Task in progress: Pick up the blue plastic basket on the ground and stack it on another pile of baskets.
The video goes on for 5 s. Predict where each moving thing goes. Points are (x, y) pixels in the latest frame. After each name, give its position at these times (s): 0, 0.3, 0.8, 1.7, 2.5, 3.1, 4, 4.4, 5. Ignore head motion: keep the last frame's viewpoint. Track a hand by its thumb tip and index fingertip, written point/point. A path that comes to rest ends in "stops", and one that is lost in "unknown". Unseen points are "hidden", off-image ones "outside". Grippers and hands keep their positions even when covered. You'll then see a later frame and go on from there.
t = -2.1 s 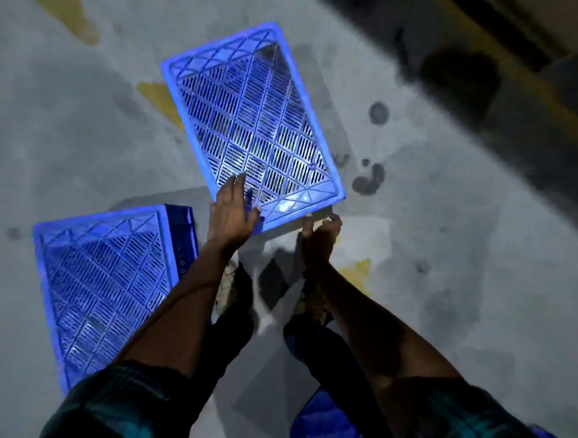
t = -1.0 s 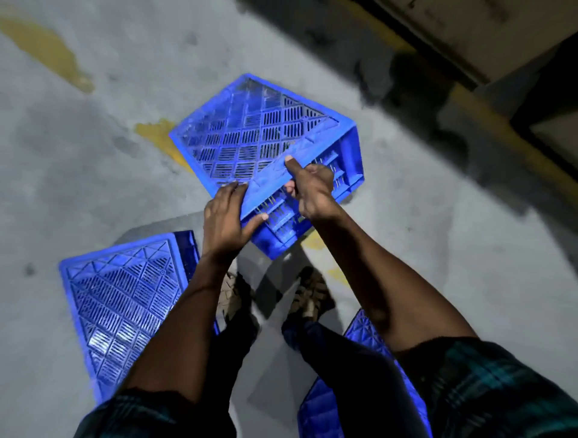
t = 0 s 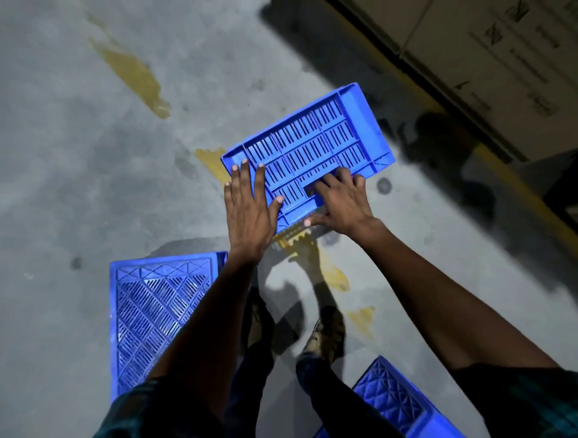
blue plastic basket: (307, 154) (314, 167) (345, 245) outside outside outside outside outside outside
left hand: (277, 199)/(256, 171) (272, 212)/(253, 188) (285, 228)/(261, 195) (212, 242)/(148, 219) (345, 209)/(302, 234) outside/(552, 223) outside outside outside
right hand: (305, 222)/(315, 193) (294, 216)/(314, 200) (332, 221)/(351, 222) unknown

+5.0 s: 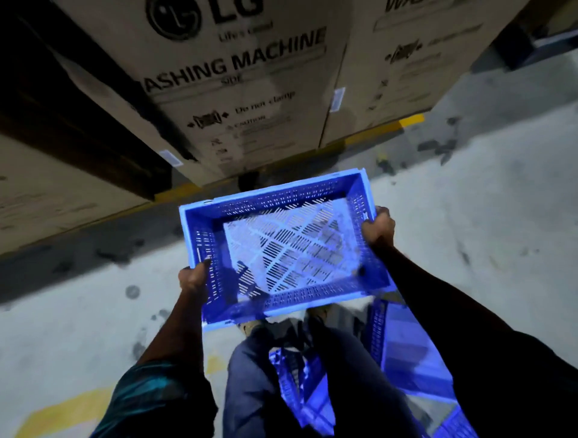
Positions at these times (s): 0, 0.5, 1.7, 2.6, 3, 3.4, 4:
blue plastic basket: (296, 388) (296, 388) (296, 388) (296, 388) (296, 388) (296, 388) (285, 418)
left hand: (216, 262)/(211, 272) (246, 252)/(242, 258) (278, 257)/(262, 252) (248, 308)/(260, 303) outside outside (261, 419)/(259, 390)
right hand: (368, 224)/(373, 214) (341, 224)/(344, 223) (323, 240)/(328, 231) (272, 430)/(294, 432) outside outside outside

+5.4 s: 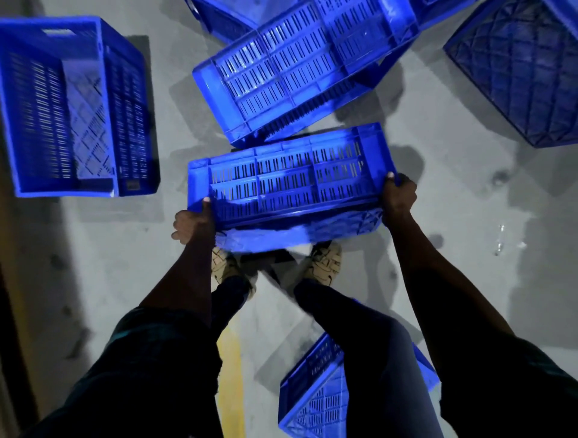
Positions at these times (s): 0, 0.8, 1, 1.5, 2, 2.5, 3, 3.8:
blue plastic basket: (291, 188) (290, 179) (289, 176) (286, 187) (302, 225) (284, 243) (289, 244) (271, 251)
left hand: (206, 198)/(189, 220) (229, 199)/(195, 178) (278, 178)/(262, 137) (276, 202)/(270, 164) (292, 277)/(294, 272) (278, 309)/(271, 296) (243, 242)/(217, 222) (168, 273)/(163, 285)
right hand: (391, 176)/(387, 180) (389, 211)/(386, 213) (390, 211)/(386, 213) (365, 210)/(381, 187) (348, 240)/(366, 228) (355, 238)/(376, 237) (355, 252)/(368, 258) (371, 269)/(381, 263)

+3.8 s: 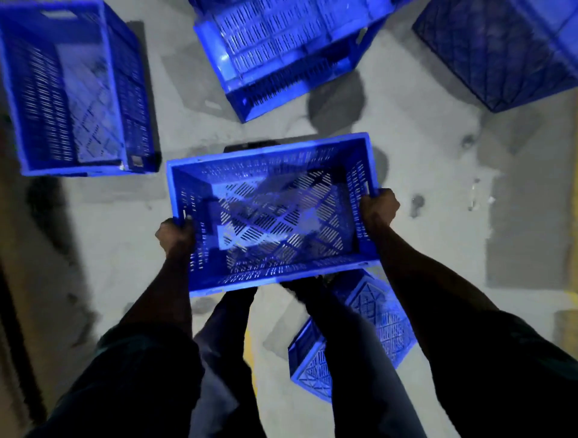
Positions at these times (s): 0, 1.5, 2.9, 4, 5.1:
blue plastic basket: (274, 215) outside (8, 71) (10, 81) (18, 74)
left hand: (190, 218)/(185, 233) outside (4, 154)/(23, 168) (15, 164)/(12, 173) (8, 145)/(9, 163)
right hand: (369, 198)/(377, 195) outside outside outside outside

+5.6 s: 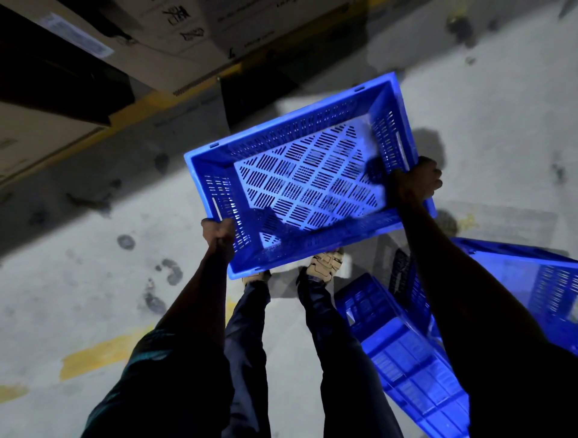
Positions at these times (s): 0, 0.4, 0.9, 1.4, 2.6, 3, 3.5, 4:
left hand: (232, 223)/(225, 222) (234, 226)/(222, 224) (238, 221)/(221, 218) (238, 221)/(222, 217) (228, 257)/(230, 243) (228, 273)/(227, 253) (302, 346)/(308, 327) (395, 404)/(401, 377)
right hand: (396, 171)/(420, 165) (394, 171)/(409, 167) (378, 175)/(409, 165) (373, 189)/(414, 166) (326, 248)/(341, 226) (312, 296)/(331, 279) (353, 393)/(364, 380) outside

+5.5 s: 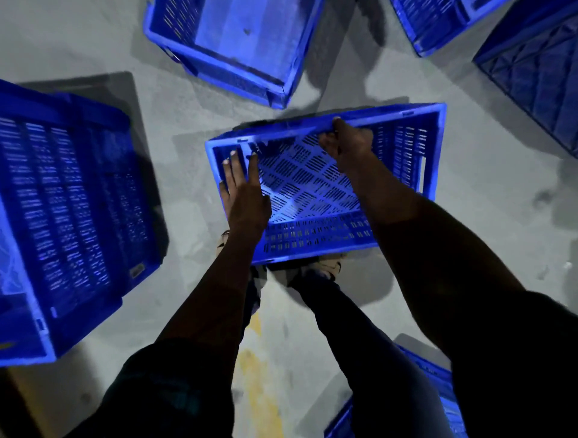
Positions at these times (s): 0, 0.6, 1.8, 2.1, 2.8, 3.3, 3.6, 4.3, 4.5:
blue plastic basket: (325, 182) (321, 163) (303, 171) (313, 185) (298, 187) (263, 224) (179, 373) hidden hidden
left hand: (265, 200)/(249, 158) (264, 197)/(242, 165) (299, 200)/(281, 170) (245, 192)/(216, 170) (222, 177)/(198, 176) (102, 236)/(89, 246) outside unknown
right hand: (336, 125)/(339, 134) (352, 172)/(352, 175) (415, 159)/(418, 167) (413, 183)/(416, 192) (404, 184)/(409, 194) (458, 202)/(462, 215) outside unknown

